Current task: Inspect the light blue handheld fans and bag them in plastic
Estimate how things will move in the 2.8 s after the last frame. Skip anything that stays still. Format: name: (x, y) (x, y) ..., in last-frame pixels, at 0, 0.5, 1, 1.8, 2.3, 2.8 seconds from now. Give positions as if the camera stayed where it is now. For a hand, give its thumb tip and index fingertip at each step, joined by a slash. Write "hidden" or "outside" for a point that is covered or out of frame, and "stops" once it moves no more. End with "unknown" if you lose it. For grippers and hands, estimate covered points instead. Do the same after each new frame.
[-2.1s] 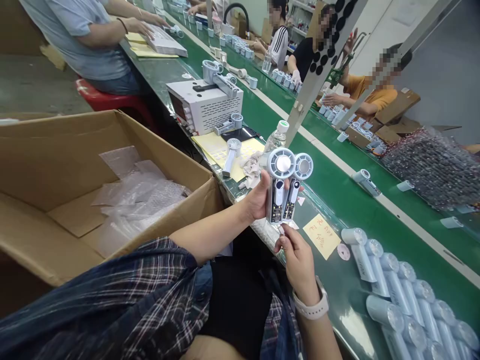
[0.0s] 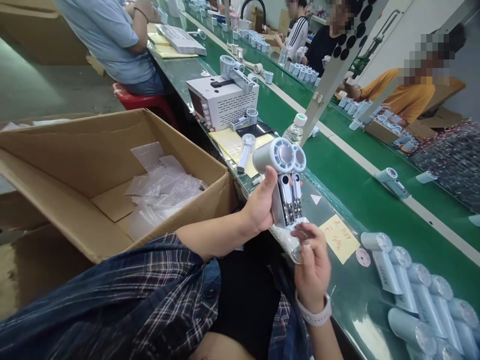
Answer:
light blue handheld fan: (281, 180) (298, 207) (304, 212) (295, 209) (292, 208) (291, 193)
light blue handheld fan: (296, 180) (310, 223) (314, 227) (324, 217) (326, 220) (347, 239)
left hand: (269, 164)/(289, 187) (298, 194)/(321, 199) (306, 199)/(328, 204) (279, 189)/(301, 231) (269, 184)/(298, 232) (298, 201)/(289, 192)
right hand: (308, 241)/(301, 252) (310, 247)/(315, 227) (310, 249)/(315, 231) (299, 260)/(302, 244) (292, 262)/(292, 249) (324, 243)/(330, 235)

